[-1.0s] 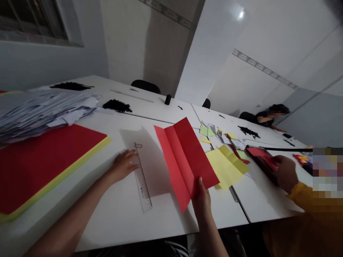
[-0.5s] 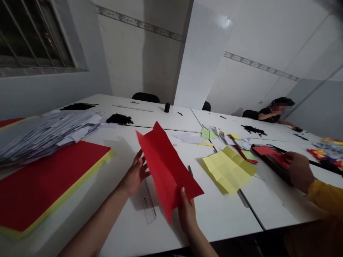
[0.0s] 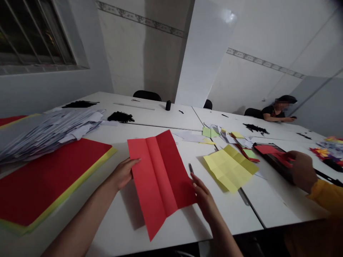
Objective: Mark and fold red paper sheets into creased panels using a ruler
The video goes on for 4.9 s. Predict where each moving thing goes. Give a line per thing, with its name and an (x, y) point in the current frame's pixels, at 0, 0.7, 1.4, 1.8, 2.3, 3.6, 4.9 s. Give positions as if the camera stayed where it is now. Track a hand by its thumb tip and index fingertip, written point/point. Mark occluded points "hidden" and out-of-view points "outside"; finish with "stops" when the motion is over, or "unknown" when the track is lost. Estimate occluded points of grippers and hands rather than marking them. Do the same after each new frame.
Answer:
creased red paper sheet: (160, 178) (158, 202) (158, 211) (158, 215) (155, 226) (151, 217) (166, 205)
left hand: (143, 160)/(143, 158) (147, 165)/(150, 165) (142, 171)/(145, 172) (140, 180)/(149, 177) (139, 188)/(150, 187) (155, 176)/(150, 182) (137, 169)/(140, 168)

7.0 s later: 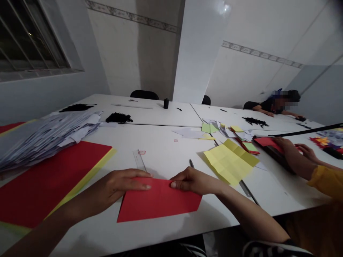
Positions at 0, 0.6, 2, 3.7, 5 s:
creased red paper sheet: (160, 198) (161, 194) (177, 169) (168, 197) (164, 194)
left hand: (131, 187)/(146, 187) (164, 179)/(162, 185) (131, 160)/(130, 162) unknown
right hand: (172, 186)/(169, 194) (170, 181)/(167, 187) (186, 161)/(183, 164) (189, 170)/(185, 169) (170, 177)/(168, 182)

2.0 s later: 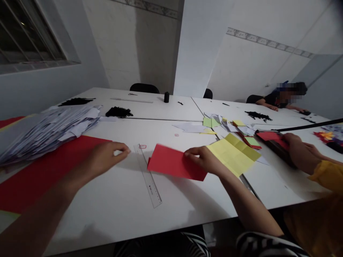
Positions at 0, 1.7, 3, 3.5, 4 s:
creased red paper sheet: (177, 163) (168, 190) (165, 187) (173, 176) (166, 183)
right hand: (186, 155)/(183, 158) (190, 164)/(185, 163) (170, 170)/(168, 175) (181, 163)/(176, 166) (171, 167)/(168, 169)

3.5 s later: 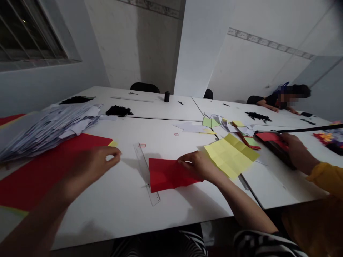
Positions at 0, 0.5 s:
creased red paper sheet: (171, 174) (164, 182)
left hand: (121, 155)/(121, 156) (162, 164)/(163, 170)
right hand: (180, 162)/(175, 165) (170, 166)/(167, 168)

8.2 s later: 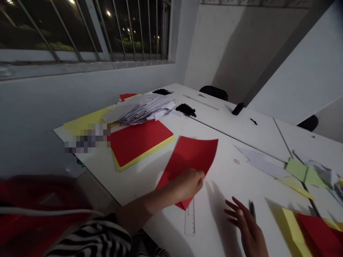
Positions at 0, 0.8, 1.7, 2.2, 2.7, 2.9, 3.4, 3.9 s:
flat red paper sheet: (188, 166) (209, 195) (221, 196) (223, 178) (228, 181) (215, 196) (225, 192) (218, 196)
clear plastic ruler: (190, 218) (190, 218) (190, 218) (190, 218) (190, 218) (190, 218) (200, 179) (183, 174)
left hand: (200, 179)/(198, 185) (216, 181)/(218, 178) (196, 175)/(208, 173) (201, 170)/(203, 170) (202, 170)/(204, 171) (201, 168)/(206, 168) (199, 169)/(205, 154) (188, 158)/(195, 152)

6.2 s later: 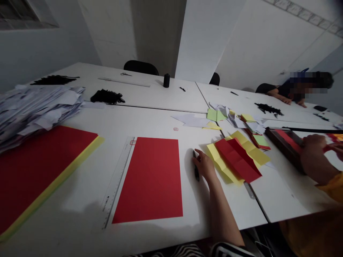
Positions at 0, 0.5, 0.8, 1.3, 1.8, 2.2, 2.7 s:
flat red paper sheet: (152, 177) (152, 177) (152, 177) (152, 177) (147, 180) (143, 185) (125, 196)
clear plastic ruler: (117, 181) (117, 181) (117, 181) (117, 181) (109, 186) (113, 166) (149, 174)

